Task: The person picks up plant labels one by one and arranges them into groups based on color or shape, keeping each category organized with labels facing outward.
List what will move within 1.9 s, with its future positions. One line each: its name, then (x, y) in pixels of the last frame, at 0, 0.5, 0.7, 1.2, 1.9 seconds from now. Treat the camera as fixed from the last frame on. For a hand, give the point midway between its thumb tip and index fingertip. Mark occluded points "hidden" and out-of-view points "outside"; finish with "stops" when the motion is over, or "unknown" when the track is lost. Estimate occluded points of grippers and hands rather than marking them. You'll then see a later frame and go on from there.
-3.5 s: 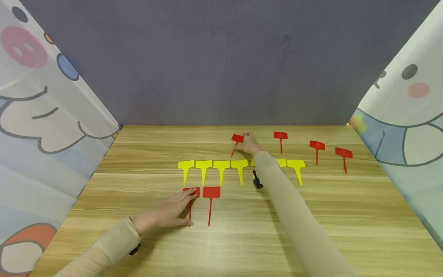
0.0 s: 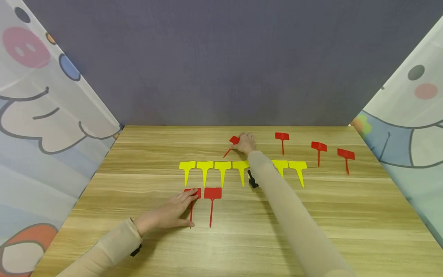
right hand: (234, 143) (234, 143) (235, 142) (243, 136) unknown

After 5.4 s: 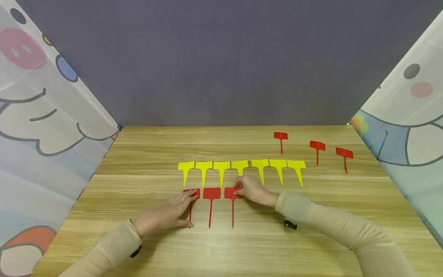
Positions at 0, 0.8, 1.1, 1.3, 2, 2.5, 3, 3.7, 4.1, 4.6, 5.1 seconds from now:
right hand: (233, 195) (237, 186) (245, 177) (251, 168) (271, 150) (279, 140) (282, 136) (281, 134) (279, 134) (279, 138) (283, 140)

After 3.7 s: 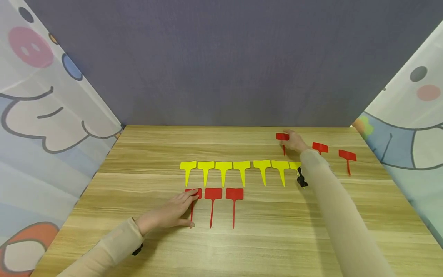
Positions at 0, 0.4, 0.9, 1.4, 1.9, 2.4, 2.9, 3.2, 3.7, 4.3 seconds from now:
right hand: (284, 135) (281, 135) (281, 139) (285, 141) (283, 142) (287, 140) (294, 133) (295, 131) (289, 135) unknown

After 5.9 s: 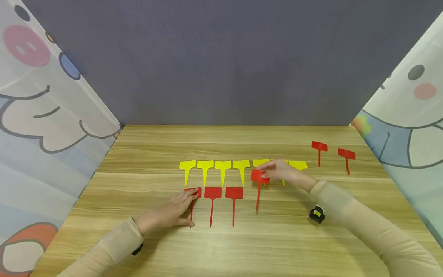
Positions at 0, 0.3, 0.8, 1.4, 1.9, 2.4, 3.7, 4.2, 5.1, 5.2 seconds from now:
red T-shaped plant label: (260, 181) (258, 187) (257, 191) (257, 194) stops
right hand: (261, 175) (258, 181) (257, 187) (256, 191) (255, 192) (254, 193) (261, 186) (280, 170) (308, 153) (311, 151)

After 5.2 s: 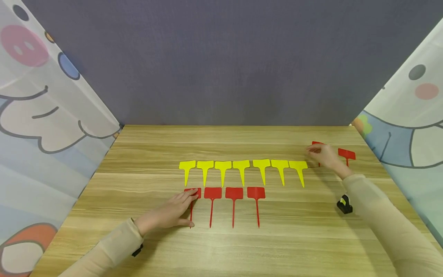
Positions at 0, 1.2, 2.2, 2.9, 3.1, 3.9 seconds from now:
right hand: (311, 151) (322, 145) stops

